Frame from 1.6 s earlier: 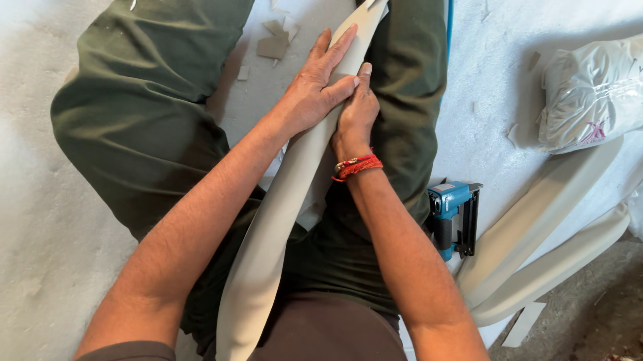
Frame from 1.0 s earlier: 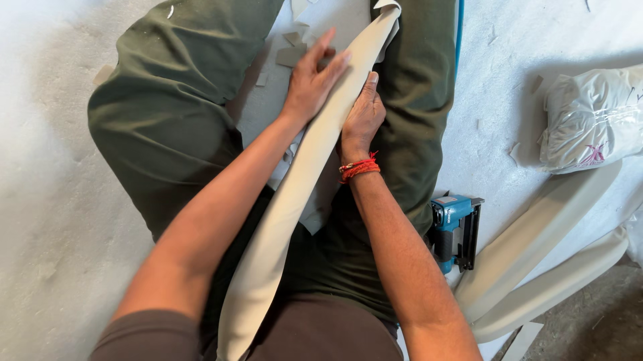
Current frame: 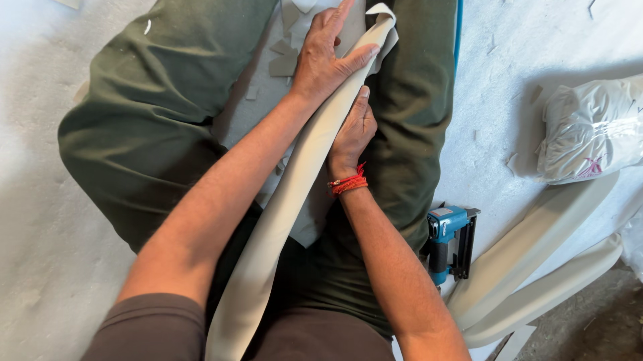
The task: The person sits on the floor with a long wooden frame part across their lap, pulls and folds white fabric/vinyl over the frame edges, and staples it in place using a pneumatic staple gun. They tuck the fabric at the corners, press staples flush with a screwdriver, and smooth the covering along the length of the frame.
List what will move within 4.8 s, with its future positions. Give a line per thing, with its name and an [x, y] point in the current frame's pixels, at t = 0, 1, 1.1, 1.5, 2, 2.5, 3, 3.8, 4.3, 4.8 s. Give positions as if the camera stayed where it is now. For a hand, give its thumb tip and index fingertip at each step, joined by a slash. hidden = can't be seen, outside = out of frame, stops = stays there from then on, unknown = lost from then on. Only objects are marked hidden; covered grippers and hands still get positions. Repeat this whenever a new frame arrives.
long wooden frame part covered in white vinyl: [299, 172] [287, 180] [291, 176] [356, 248] [358, 250] [359, 252] [362, 249] [361, 249] [296, 150] [285, 169]
blue pneumatic staple gun: [450, 238] [450, 238] [450, 238] [446, 235] [509, 271] [449, 274] [453, 278] [502, 273] [473, 223] [456, 236]
left hand: [386, 45]/outside [328, 106]/[322, 48] [327, 107]/[330, 48] [398, 215]/[420, 161] [396, 222]/[424, 165] [397, 229]/[429, 169] [391, 232]/[428, 172] [388, 230]/[430, 174] [318, 89]/[318, 22] [284, 192]/[269, 123]
right hand: [374, 72]/[340, 87] [342, 73]/[335, 93] [373, 120]/[370, 118] [418, 259]/[460, 241] [482, 285]/[492, 265] [422, 303]/[429, 287] [431, 297]/[441, 281] [465, 282]/[473, 278] [455, 237]/[481, 222] [366, 186]/[348, 180]

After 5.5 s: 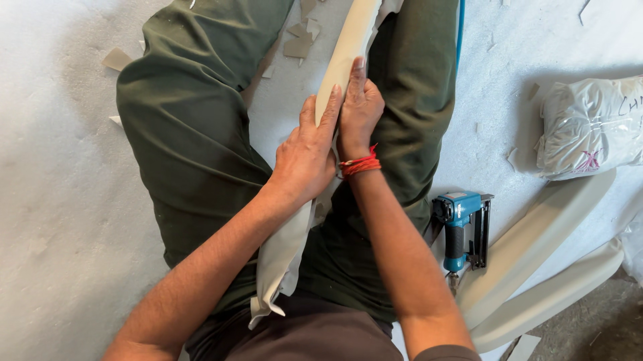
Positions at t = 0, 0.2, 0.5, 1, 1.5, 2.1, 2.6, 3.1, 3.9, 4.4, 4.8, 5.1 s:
long wooden frame part covered in white vinyl: [327, 125] [324, 122] [324, 118] [323, 124] [320, 130] [326, 126] [323, 131] [324, 126] [319, 115] [319, 123] [380, 167] [389, 161]
blue pneumatic staple gun: [462, 227] [462, 227] [462, 227] [462, 227] [462, 227] [462, 227] [462, 227] [462, 227] [462, 227] [462, 227] [461, 217] [514, 229]
left hand: [325, 152]/[334, 88] [331, 134]/[322, 73] [336, 36]/[353, 53] [361, 51]/[328, 19] [359, 58]/[341, 20] [383, 34]/outside [356, 74]/[338, 34] [345, 66]/[330, 44] [326, 93]/[330, 39] [323, 93]/[322, 37] [394, 142]/[414, 84] [397, 148]/[417, 86]
right hand: [368, 45]/[345, 84] [367, 51]/[339, 79] [368, 47]/[341, 73] [370, 39]/[344, 70] [371, 41]/[341, 69] [375, 39]/[346, 68] [371, 43]/[342, 74] [364, 41]/[340, 78] [330, 85]/[328, 104] [414, 130]/[403, 128] [434, 235]/[477, 219] [495, 226]/[499, 226]

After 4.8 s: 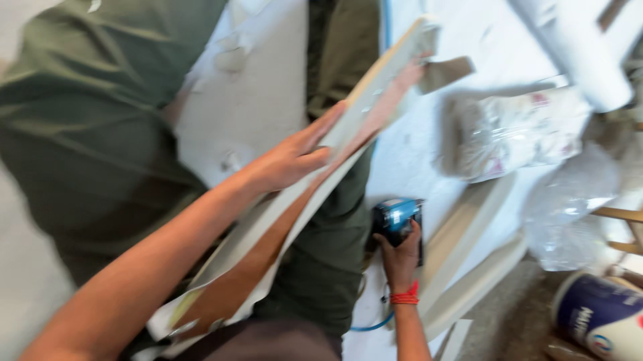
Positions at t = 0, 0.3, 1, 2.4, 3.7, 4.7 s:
long wooden frame part covered in white vinyl: [316, 183] [325, 176] [333, 171] [268, 162] [258, 153] [262, 135]
blue pneumatic staple gun: [398, 221] [442, 229] [391, 199] [404, 214] stops
left hand: [328, 158]/[343, 103] [332, 163]/[347, 104] [339, 169]/[353, 105] [248, 159]/[255, 126] [224, 195]/[237, 173] [263, 210]/[235, 144]
right hand: [376, 239]/[412, 221] [427, 227]/[431, 226] [381, 226]/[386, 208] [390, 243]/[410, 230] [258, 215]/[273, 186] [275, 177]/[273, 165]

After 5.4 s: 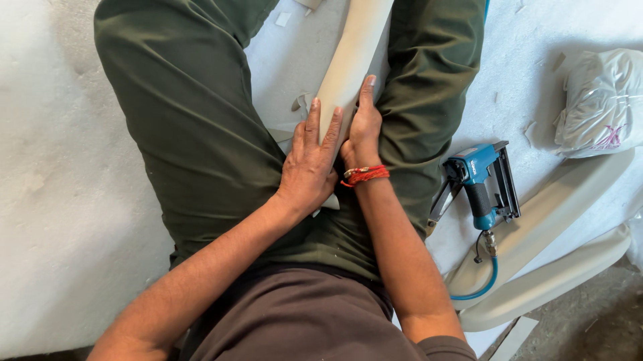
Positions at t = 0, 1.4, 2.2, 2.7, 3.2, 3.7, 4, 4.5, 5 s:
long wooden frame part covered in white vinyl: [354, 55] [357, 63] [347, 61] [338, 55] [332, 62] [333, 64] [332, 79] [333, 87] [334, 90]
left hand: [329, 171]/[338, 109] [339, 108]/[332, 69] [344, 140]/[342, 97] [337, 144]/[325, 89] [334, 147]/[325, 89] [328, 177]/[322, 127] [330, 179]/[326, 130] [329, 65]/[308, 50] [363, 117]/[305, 55]
right hand: [376, 71]/[345, 81] [367, 136]/[338, 131] [362, 143]/[330, 143] [345, 131]/[321, 143] [343, 140]/[315, 148] [340, 141]/[316, 150] [353, 126]/[325, 137] [349, 122]/[322, 135] [349, 119]/[327, 123]

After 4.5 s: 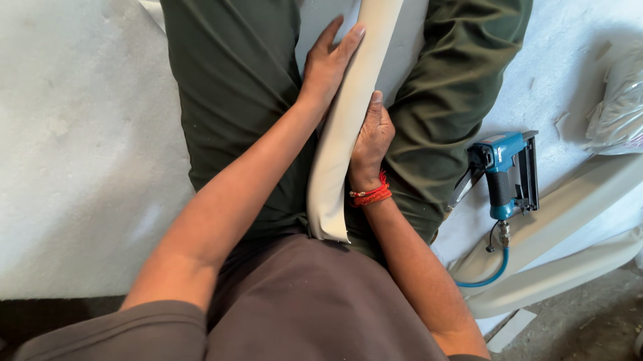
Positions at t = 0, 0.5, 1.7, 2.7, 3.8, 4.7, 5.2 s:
long wooden frame part covered in white vinyl: [367, 55] [369, 57] [361, 54] [368, 45] [383, 53] [503, 101] [496, 110]
blue pneumatic staple gun: [505, 168] [505, 168] [505, 168] [505, 168] [505, 168] [582, 192] [467, 218]
left hand: [367, 29]/[342, 14] [395, 89]/[341, 17] outside/[367, 31] [381, 16]/outside [347, 131]/[353, 72] [414, 157]/[446, 100] [415, 165]/[452, 100]
right hand: [380, 94]/[350, 106] [382, 89]/[356, 93] [377, 78]/[348, 98] [376, 81]/[352, 103] [496, 176]/[524, 177] [534, 206]/[540, 201] [448, 237]/[454, 232]

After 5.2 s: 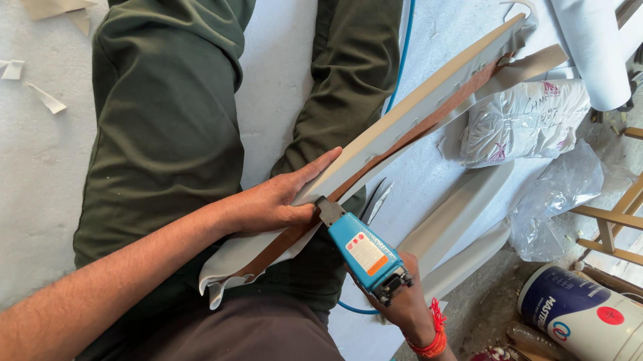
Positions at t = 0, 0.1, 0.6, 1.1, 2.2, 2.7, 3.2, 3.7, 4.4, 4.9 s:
long wooden frame part covered in white vinyl: [374, 155] [372, 156] [376, 157] [375, 160] [336, 133] [274, 92] [329, 132] [353, 123] [348, 132] [354, 131]
blue pneumatic staple gun: [366, 253] [366, 253] [400, 238] [391, 235] [423, 177] stops
screwdriver with black and yellow handle: hidden hidden hidden hidden hidden [329, 183] [391, 226] [355, 217] [371, 228] [379, 232]
left hand: [309, 214]/[336, 146] [310, 213]/[338, 146] [301, 212]/[342, 153] [300, 214]/[347, 159] [273, 205]/[290, 140] [222, 208]/[217, 127] [241, 224]/[257, 142] [314, 183]/[311, 95] [312, 189]/[311, 109] [317, 194]/[322, 107]
right hand: [352, 272]/[358, 266] [355, 273]/[361, 265] [373, 262]/[373, 245] [369, 260]/[373, 243] [391, 185]/[432, 176] [304, 203]/[322, 182] [380, 262]/[381, 224] [358, 245]/[367, 216] [378, 257]/[385, 226] [386, 259]/[392, 230]

